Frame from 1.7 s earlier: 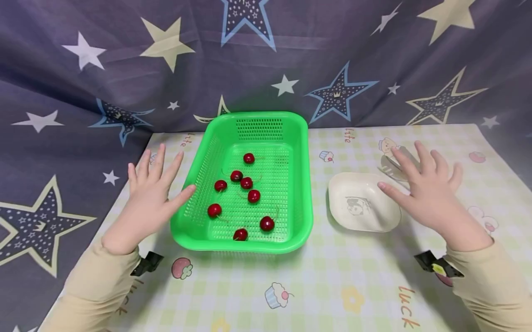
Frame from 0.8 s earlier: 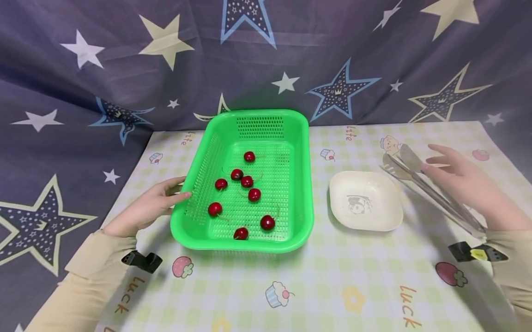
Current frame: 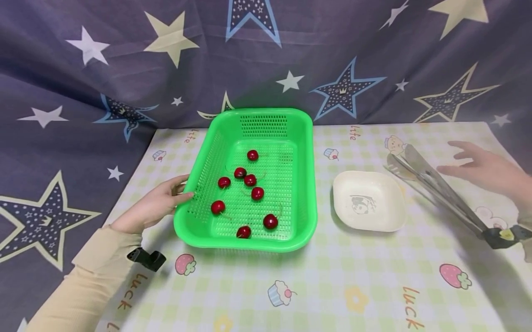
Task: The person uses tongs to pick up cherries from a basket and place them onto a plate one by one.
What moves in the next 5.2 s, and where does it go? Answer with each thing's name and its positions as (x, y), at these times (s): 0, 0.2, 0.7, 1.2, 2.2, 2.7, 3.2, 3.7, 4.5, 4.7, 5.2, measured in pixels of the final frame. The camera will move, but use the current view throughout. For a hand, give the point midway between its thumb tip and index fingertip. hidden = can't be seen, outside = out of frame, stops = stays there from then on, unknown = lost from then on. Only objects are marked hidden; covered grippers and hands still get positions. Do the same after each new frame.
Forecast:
metal tongs: (436, 189) (436, 189) (436, 189) (437, 187) (438, 177) (441, 177) (444, 170) (433, 134) (353, 118) (332, 122) (302, 125)
right hand: (435, 152) (432, 155) (424, 171) (422, 180) (425, 180) (431, 186) (432, 172) (423, 139) (342, 124) (327, 127) (301, 128)

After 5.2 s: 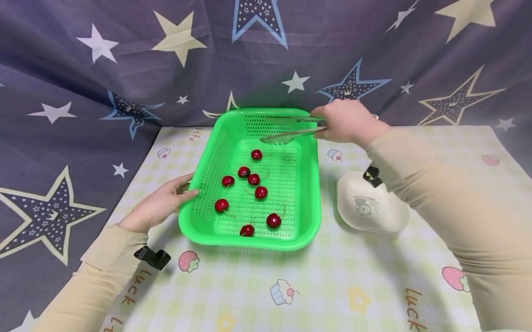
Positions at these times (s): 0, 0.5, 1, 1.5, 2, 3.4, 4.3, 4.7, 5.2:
metal tongs: (308, 125) (290, 135) (285, 138) (281, 141) (280, 142) (311, 122) (370, 132) (409, 137) (433, 157)
red cherry: (257, 155) (257, 155) (257, 155) (255, 154) (256, 153) (267, 134) (311, 138) (344, 141) (367, 160)
right hand: (306, 129) (286, 138) (282, 141) (280, 144) (279, 143) (304, 124) (360, 132) (400, 139) (422, 158)

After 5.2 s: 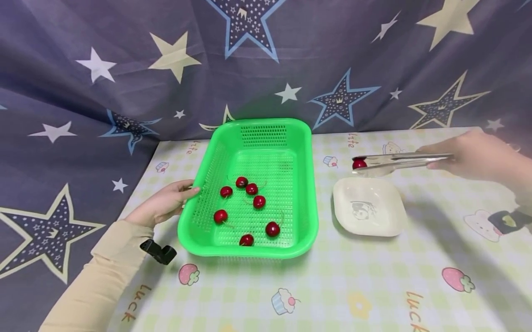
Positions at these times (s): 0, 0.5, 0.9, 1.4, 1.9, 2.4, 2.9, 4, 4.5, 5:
metal tongs: (422, 160) (414, 177) (405, 183) (404, 185) (403, 186) (409, 185) (416, 176) (400, 159) (366, 154) (337, 160)
red cherry: (359, 165) (356, 184) (351, 190) (351, 192) (351, 191) (353, 196) stops
right hand: (413, 161) (404, 178) (398, 185) (397, 187) (396, 188) (400, 186) (407, 178) (389, 160) (358, 156) (334, 162)

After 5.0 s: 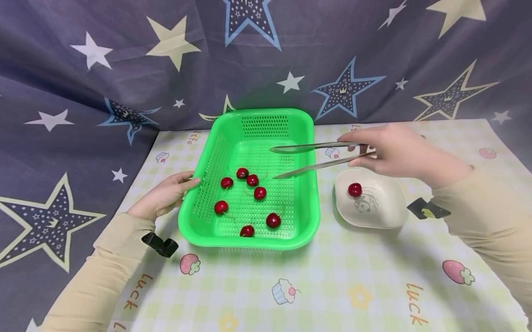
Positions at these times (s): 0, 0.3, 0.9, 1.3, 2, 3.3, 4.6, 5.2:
metal tongs: (339, 153) (325, 164) (311, 186) (309, 190) (305, 194) (303, 190) (337, 164) (374, 164)
dark red cherry: (274, 220) (274, 220) (274, 220) (274, 220) (274, 220) (270, 215) (284, 182) (313, 177)
right hand: (336, 155) (324, 164) (312, 185) (310, 191) (306, 196) (305, 192) (336, 165) (369, 166)

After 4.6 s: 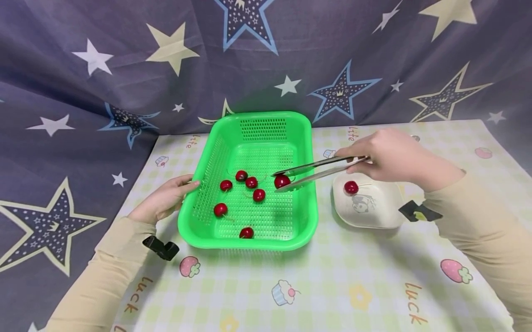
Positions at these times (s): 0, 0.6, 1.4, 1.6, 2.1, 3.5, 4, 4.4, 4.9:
metal tongs: (334, 165) (370, 165) (404, 164) (411, 163) (427, 166) (423, 175) (423, 169) (417, 160) (385, 157)
dark red cherry: (282, 183) (311, 178) (341, 176) (347, 174) (366, 176) (365, 190) stops
right hand: (333, 166) (366, 166) (397, 165) (405, 165) (417, 167) (414, 176) (414, 171) (409, 161) (378, 158)

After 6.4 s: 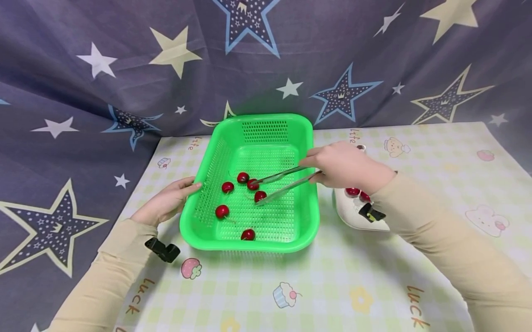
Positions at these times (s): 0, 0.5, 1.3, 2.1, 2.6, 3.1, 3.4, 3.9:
metal tongs: (299, 175) (295, 178) (291, 178) (295, 169) (311, 158) (344, 151) (376, 152) (410, 165)
red cherry: (260, 197) (260, 197) (262, 199) (261, 189) (272, 176) (293, 166) (318, 165) (349, 173)
right hand: (300, 176) (292, 180) (288, 181) (293, 171) (309, 160) (339, 151) (369, 152) (399, 165)

